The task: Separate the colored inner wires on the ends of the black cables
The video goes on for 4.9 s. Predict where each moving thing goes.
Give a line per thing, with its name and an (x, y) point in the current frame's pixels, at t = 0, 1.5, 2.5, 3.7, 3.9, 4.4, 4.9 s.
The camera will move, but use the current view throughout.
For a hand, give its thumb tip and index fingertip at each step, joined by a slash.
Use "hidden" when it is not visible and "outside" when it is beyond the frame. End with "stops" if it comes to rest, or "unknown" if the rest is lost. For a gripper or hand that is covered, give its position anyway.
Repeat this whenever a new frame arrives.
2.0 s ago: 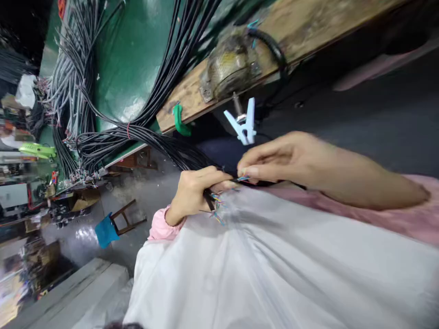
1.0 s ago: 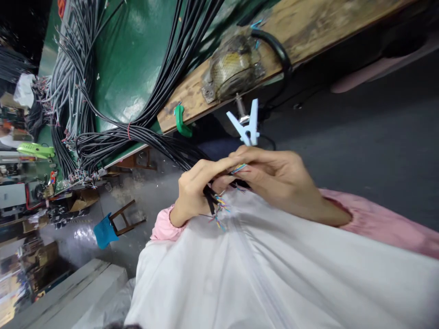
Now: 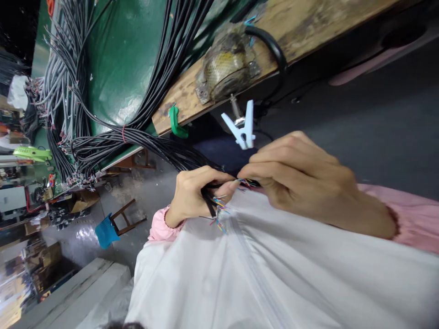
left hand: (254, 190)/(236, 185) (260, 191)/(244, 172) (236, 180)/(233, 169) (231, 166)/(224, 172) (228, 165)/(222, 169) (230, 164)/(224, 170) (235, 162)/(225, 166)
right hand: (242, 171)/(235, 187) (259, 165)/(269, 161) (237, 171)/(229, 170) (227, 160)/(230, 162) (230, 161)/(229, 167) (236, 156)/(234, 167) (231, 157)/(224, 158)

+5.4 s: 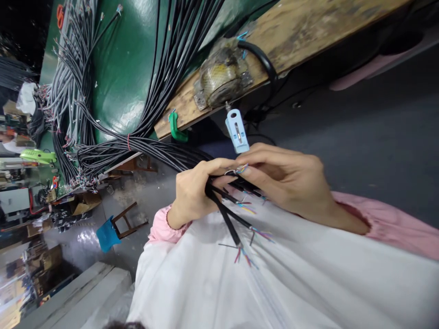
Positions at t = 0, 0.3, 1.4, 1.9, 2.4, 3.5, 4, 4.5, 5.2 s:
left hand: (235, 178)/(234, 165) (219, 178)/(218, 165) (246, 189)/(229, 185) (240, 164)/(226, 176) (242, 154)/(234, 165) (238, 177)/(227, 176) (233, 182)/(235, 189) (240, 179)/(232, 170) (252, 152)/(233, 165)
right hand: (231, 165)/(227, 174) (226, 171)/(226, 182) (247, 170)/(240, 184) (227, 113)/(212, 138) (229, 107)/(224, 138) (231, 167)/(223, 178) (236, 164)/(226, 176) (235, 167)/(232, 179) (245, 105)/(224, 141)

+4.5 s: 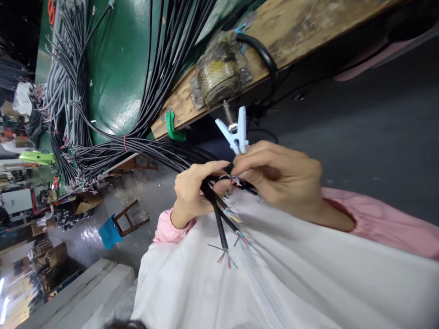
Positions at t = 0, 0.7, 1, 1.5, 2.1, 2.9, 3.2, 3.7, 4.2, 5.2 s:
left hand: (238, 182)/(231, 172) (250, 154)/(231, 167) (245, 163)/(231, 171) (236, 210)/(248, 207) (220, 178)/(218, 179) (237, 172)/(227, 174) (244, 169)/(227, 172) (242, 167)/(232, 163) (255, 187)/(240, 180) (242, 179)/(241, 160)
right hand: (233, 170)/(230, 182) (242, 106)/(221, 142) (247, 107)/(228, 143) (227, 172)/(231, 170) (222, 168)/(215, 172) (246, 157)/(241, 168) (241, 160)/(239, 172) (230, 163)/(229, 168) (240, 175)/(251, 183) (235, 166)/(232, 173)

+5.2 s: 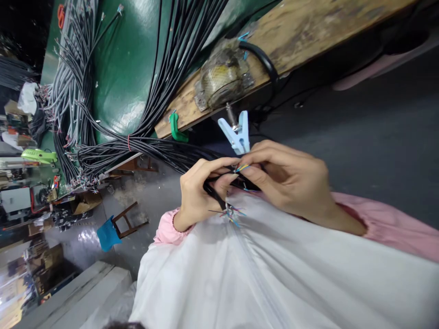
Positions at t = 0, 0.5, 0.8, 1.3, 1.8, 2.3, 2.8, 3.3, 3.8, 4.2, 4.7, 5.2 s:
left hand: (243, 178)/(242, 161) (245, 185)/(242, 189) (239, 188)/(237, 195) (257, 201)/(242, 186) (243, 200)/(237, 186) (257, 189)/(237, 182) (254, 185)/(232, 185) (245, 158)/(228, 170) (246, 153)/(230, 169) (250, 158)/(232, 172) (228, 242)/(227, 209) unknown
right hand: (237, 166)/(234, 173) (247, 167)/(235, 179) (241, 173)/(230, 180) (249, 175)/(239, 190) (258, 162)/(256, 169) (248, 172)/(242, 181) (239, 172)/(229, 184) (261, 112)/(217, 142) (248, 106)/(222, 141) (260, 116)/(230, 142) (223, 192)/(222, 196) (213, 183)/(206, 194)

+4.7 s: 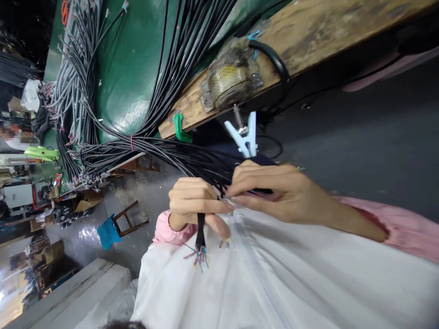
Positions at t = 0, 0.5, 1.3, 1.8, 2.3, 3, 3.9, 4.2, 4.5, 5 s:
right hand: (228, 195)/(227, 200) (217, 185)/(209, 196) (248, 184)/(252, 197) (240, 181)/(255, 189) (240, 175)/(239, 189) (242, 168)/(237, 180) (242, 165)/(244, 177) (230, 166)/(238, 174) (230, 180)/(231, 181) (240, 174)/(236, 185)

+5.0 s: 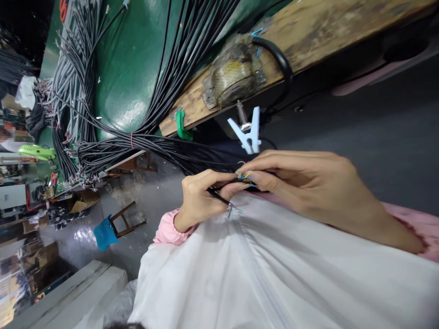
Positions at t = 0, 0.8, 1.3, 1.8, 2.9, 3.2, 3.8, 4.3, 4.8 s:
left hand: (259, 194)/(243, 178) (228, 174)/(227, 181) (230, 176)/(230, 192) (228, 174)/(230, 187) (260, 190)/(247, 182) (257, 198)/(238, 190) (261, 184)/(246, 172) (239, 189)/(240, 192) (243, 202)/(239, 182)
right hand: (242, 171)/(239, 182) (242, 169)/(238, 181) (237, 167)/(235, 180) (238, 169)/(232, 175) (254, 168)/(249, 179) (257, 162)/(251, 168) (248, 164)/(247, 176) (248, 165)/(242, 176) (244, 170)/(235, 187)

